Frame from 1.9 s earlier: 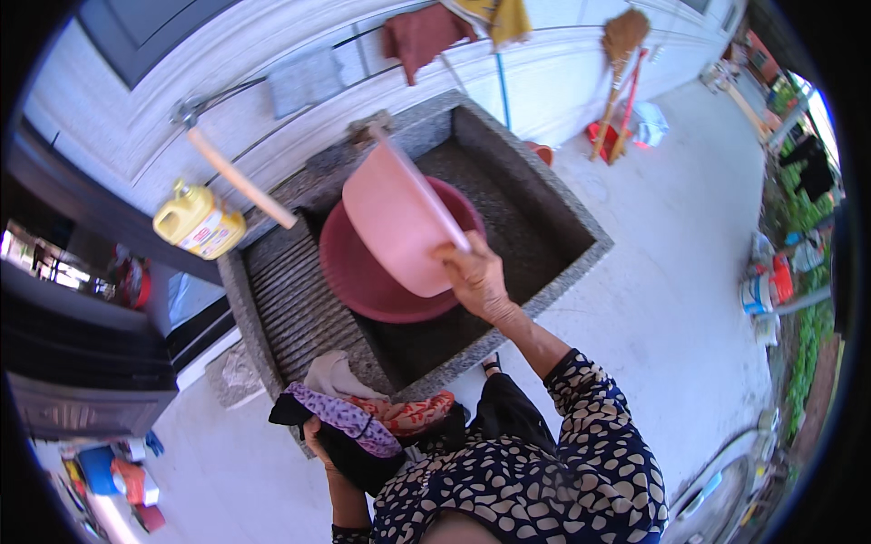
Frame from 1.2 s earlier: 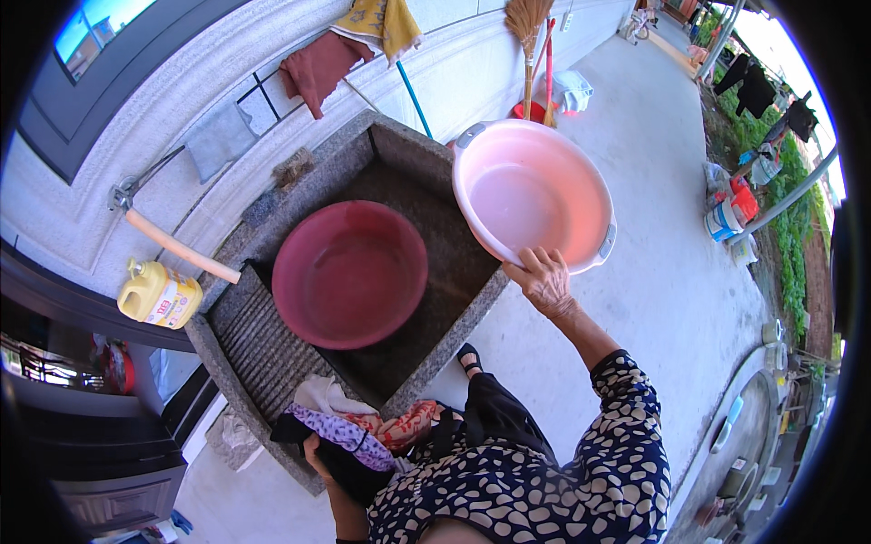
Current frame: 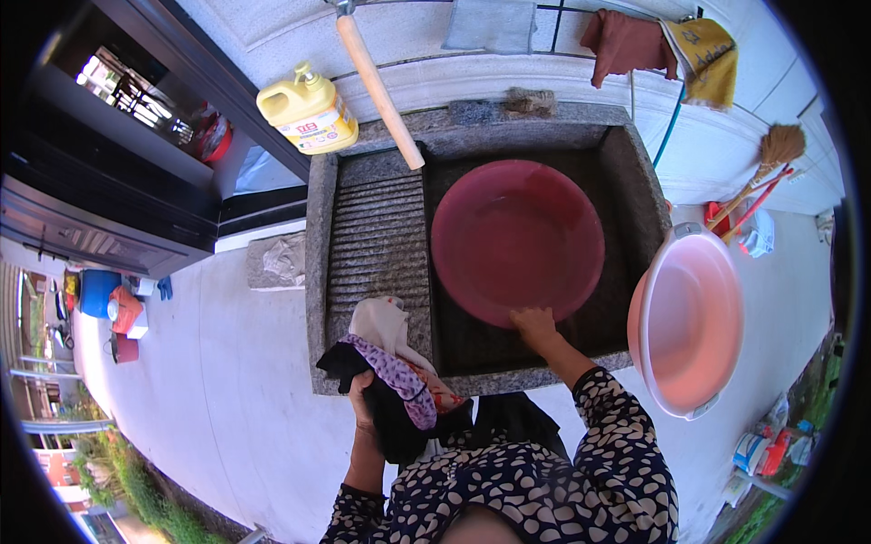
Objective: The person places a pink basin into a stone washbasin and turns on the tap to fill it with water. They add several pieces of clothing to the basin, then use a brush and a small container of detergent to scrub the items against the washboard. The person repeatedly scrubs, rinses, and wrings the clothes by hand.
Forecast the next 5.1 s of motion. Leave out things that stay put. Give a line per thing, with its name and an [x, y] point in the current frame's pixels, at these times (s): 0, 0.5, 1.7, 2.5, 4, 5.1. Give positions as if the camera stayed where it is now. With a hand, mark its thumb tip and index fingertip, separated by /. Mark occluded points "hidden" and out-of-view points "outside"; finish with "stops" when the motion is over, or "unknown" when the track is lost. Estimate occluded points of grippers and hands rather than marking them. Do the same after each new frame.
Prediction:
white garment with red stripes: [381, 324] [351, 325] [334, 309] [340, 309] [422, 346] [543, 233]
orange and red patterned garment: [438, 392] [425, 395] hidden hidden [410, 399] [417, 372]
black garment: [381, 405] [364, 398] [379, 350] [380, 360] [348, 385] [353, 376]
purple leopard-print garment: [399, 378] [384, 368] [416, 362] [414, 363] [366, 355] [374, 349]
left hand: [366, 375]/[378, 354] [347, 366]/[356, 346] [388, 346]/[384, 327] [385, 343]/[379, 326] [329, 337]/[341, 332] [336, 334]/[344, 330]
right hand: [518, 319]/[515, 317] [478, 214]/[477, 191] [359, 3]/outside [442, 28]/[438, 22] [479, 342]/[470, 315] [661, 203]/[652, 181]

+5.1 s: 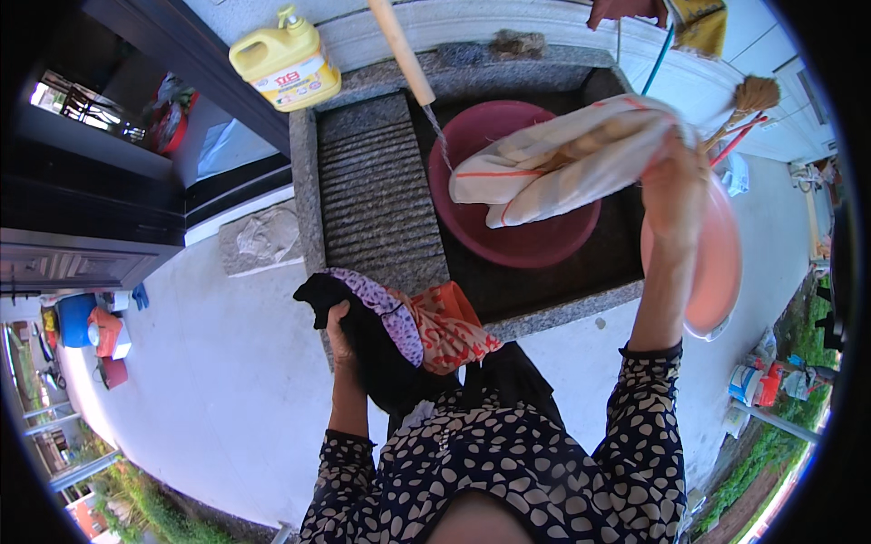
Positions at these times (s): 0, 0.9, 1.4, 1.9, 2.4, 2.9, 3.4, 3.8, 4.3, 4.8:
white garment with red stripes: [572, 160] [472, 206] stops
orange and red patterned garment: [446, 328] [490, 294] [628, 147] [486, 175] stops
black garment: [370, 347] [367, 358] [384, 344] [385, 333] [388, 326] [377, 321] [400, 329] [536, 304] [626, 126] [537, 205]
purple leopard-print garment: [388, 313] [381, 320] [394, 295] [396, 286] [399, 313] [402, 341] [406, 371] [388, 316] [383, 312] [367, 305]
left hand: [343, 303]/[351, 298] [349, 321]/[364, 292] [359, 299]/[365, 292] [362, 306]/[371, 293] [356, 320]/[376, 292] [324, 314]/[362, 280] [286, 305]/[321, 271] [345, 299]/[359, 286] [383, 313]/[334, 297] [476, 232]/[497, 239]
right hand: [678, 132]/[665, 112] [565, 301]/[556, 257] [751, 124]/[754, 95] [420, 296]/[419, 261] [412, 281]/[404, 271] [423, 274]/[442, 217] [479, 331]/[474, 321] [628, 214]/[627, 185] [690, 106]/[704, 79] [600, 189]/[590, 185]

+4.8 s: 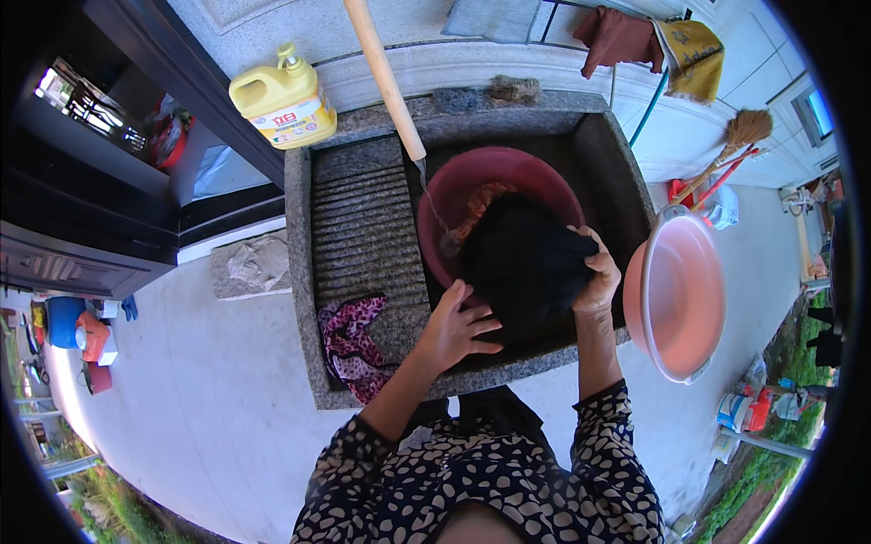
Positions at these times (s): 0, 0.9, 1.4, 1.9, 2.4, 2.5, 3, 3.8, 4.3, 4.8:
black garment: [525, 262] [576, 211] [518, 254] stops
purple leopard-print garment: [355, 345] [355, 345] [368, 352] [373, 348] [372, 348] [364, 350] [362, 343] [346, 335] [376, 338] [363, 324]
left hand: [464, 285]/[485, 290] [524, 256]/[497, 237] [379, 360]/[349, 337] [386, 365]/[367, 345] [387, 371]/[367, 347] [377, 376]/[360, 350] [351, 336]/[338, 322] [300, 326]/[312, 318] [358, 340]/[355, 331] [380, 329]/[374, 311]
right hand: [588, 248]/[579, 243] [629, 182]/[648, 159] [508, 193]/[516, 165] outside outside [437, 24]/[433, 21] [379, 358]/[390, 346] [370, 384]/[370, 361] [401, 356]/[401, 351] [370, 363]/[361, 342]

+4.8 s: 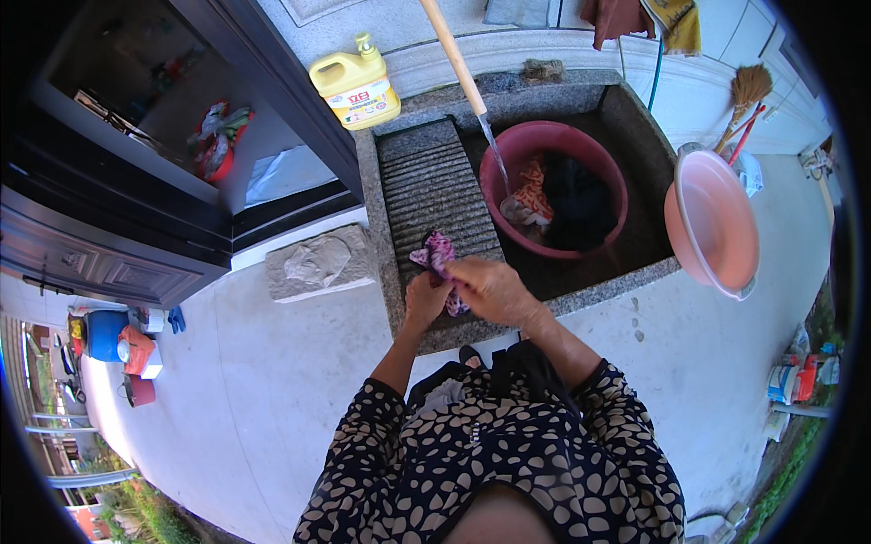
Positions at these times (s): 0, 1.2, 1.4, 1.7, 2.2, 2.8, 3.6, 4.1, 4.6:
purple leopard-print garment: [440, 267] [538, 247] [591, 191] [591, 137] [549, 209] [552, 234] [559, 227] stops
left hand: [450, 286]/[442, 271] [445, 287]/[468, 288] [451, 270]/[468, 263] [477, 271]/[481, 266] [560, 256]/[554, 228] [556, 287]/[556, 283] [525, 372]/[525, 340] [480, 434]/[473, 421] [492, 445]/[485, 434]
right hand: [455, 286]/[447, 266] [610, 174]/[604, 169] [642, 132]/[635, 128] [618, 146]/[611, 136] [560, 215]/[563, 199] [546, 251]/[539, 222] [563, 259]/[564, 245] [481, 356]/[479, 340] [473, 330]/[476, 327]

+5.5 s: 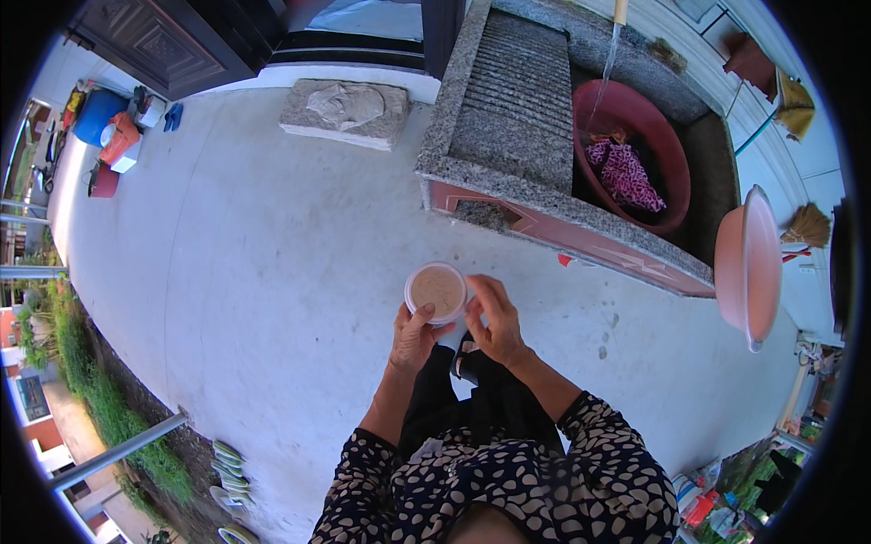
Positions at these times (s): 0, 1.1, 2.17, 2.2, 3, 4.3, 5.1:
purple leopard-print garment: [623, 175] [623, 175] [623, 175] [623, 175] [623, 175] [605, 186] [638, 188]
small white detergent container: [435, 292] [387, 300] [518, 47] [512, 44] [501, 29] [514, 19] [514, 19]
wooden scrub brush with blue bristles: hidden [485, 247] [567, 162] [562, 159] [535, 147] [528, 142] [526, 140]
left hand: [429, 304]/[431, 289] [367, 311]/[384, 295] [502, 55]/[491, 69] [499, 50]/[488, 65] [493, 27]/[485, 41] [534, 172]/[522, 123] [521, 160]/[520, 124]
right hand: [472, 310]/[470, 280] [483, 262]/[494, 239] [562, 198]/[570, 162] [559, 197]/[567, 158] [520, 189]/[521, 156] [608, 204]/[608, 185] [640, 208]/[648, 195]

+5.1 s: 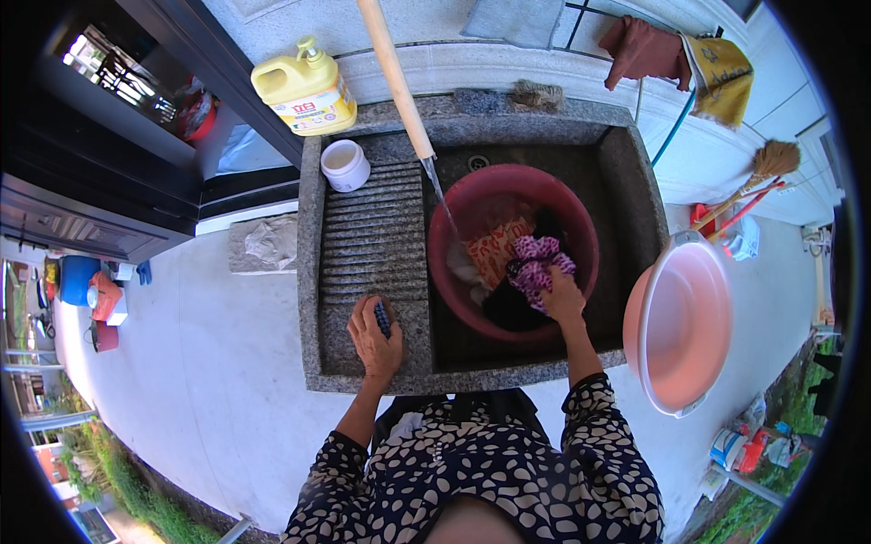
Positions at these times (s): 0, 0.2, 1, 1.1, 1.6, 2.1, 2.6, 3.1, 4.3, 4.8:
white garment with red stripes: [465, 269] [465, 269] [465, 269] [465, 269] [454, 264] [455, 267] [455, 270] [456, 260] [458, 265] [480, 253]
black garment: [514, 302] [514, 302] [547, 236] [542, 236] [537, 280] stops
purple leopard-print garment: [539, 267] [536, 281] [525, 293] stops
left hand: [392, 324]/[377, 299] [390, 324]/[376, 298] [430, 334]/[420, 294] [472, 328]/[461, 282] [509, 288]/[480, 245] [502, 273]/[476, 237] [488, 299]/[483, 260] [499, 292]/[480, 256] [501, 303]/[463, 264] [497, 286]/[464, 247]
right hand: [544, 290]/[551, 271] [527, 302]/[532, 279] [518, 270]/[529, 244] [518, 248]/[534, 217] [490, 247]/[501, 223] [501, 230]/[501, 223] [506, 277]/[515, 270] [501, 241]/[508, 236] [474, 244]/[482, 233] [487, 284]/[485, 272]

